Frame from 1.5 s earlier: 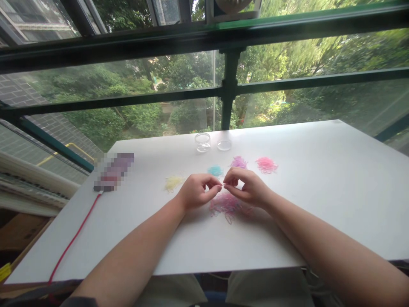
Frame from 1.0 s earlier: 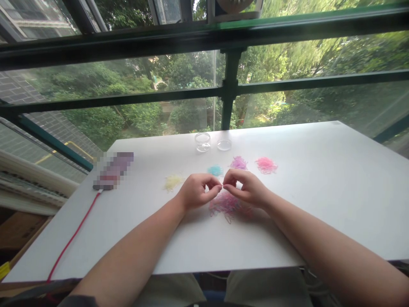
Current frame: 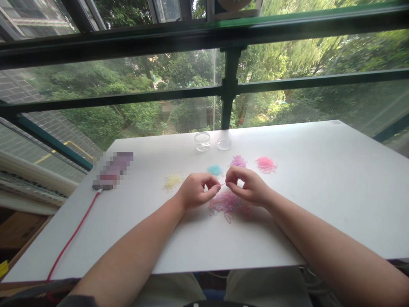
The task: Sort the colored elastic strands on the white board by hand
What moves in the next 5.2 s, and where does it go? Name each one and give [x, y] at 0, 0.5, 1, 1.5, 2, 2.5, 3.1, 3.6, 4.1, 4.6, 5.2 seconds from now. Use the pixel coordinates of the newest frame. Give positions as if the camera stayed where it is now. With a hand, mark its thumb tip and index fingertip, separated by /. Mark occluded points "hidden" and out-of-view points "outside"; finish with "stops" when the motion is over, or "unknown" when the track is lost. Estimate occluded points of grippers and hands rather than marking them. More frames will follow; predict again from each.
right hand: [231, 186]/[230, 186] [231, 186]/[230, 187] [230, 187]/[229, 188] [227, 190]/[227, 189] [227, 189]/[227, 190] [228, 187]/[227, 189] [229, 187]/[229, 189] [230, 191]/[233, 192] [230, 190]/[230, 192] [228, 192]/[228, 195] [226, 188]/[226, 189]

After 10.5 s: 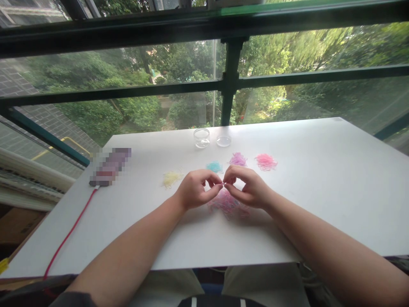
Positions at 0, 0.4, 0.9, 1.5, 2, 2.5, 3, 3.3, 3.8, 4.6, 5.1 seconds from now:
pink elastic band: [224, 183] [223, 184] [245, 163] [248, 160] hidden hidden hidden hidden hidden hidden hidden
pink-purple elastic band: hidden hidden hidden hidden hidden [235, 188] [236, 191] [238, 187] [229, 189] [227, 187] [227, 186]
left hand: [220, 187]/[220, 187] [218, 187]/[219, 188] [212, 183]/[214, 185] [214, 186]/[218, 185] [218, 195]/[222, 187] [218, 191]/[222, 188] [213, 189]/[222, 188] [213, 191]/[222, 190] [226, 198]/[229, 189] [219, 188]/[221, 191] [222, 194]/[226, 185]
right hand: [229, 187]/[228, 187] [230, 187]/[229, 189] [248, 166]/[245, 168] [253, 161]/[247, 162] [243, 189]/[236, 187] [243, 188]/[239, 190] [243, 192]/[239, 194] [246, 190]/[242, 191] [235, 192]/[234, 193] [236, 188]/[237, 189] [231, 188]/[232, 190]

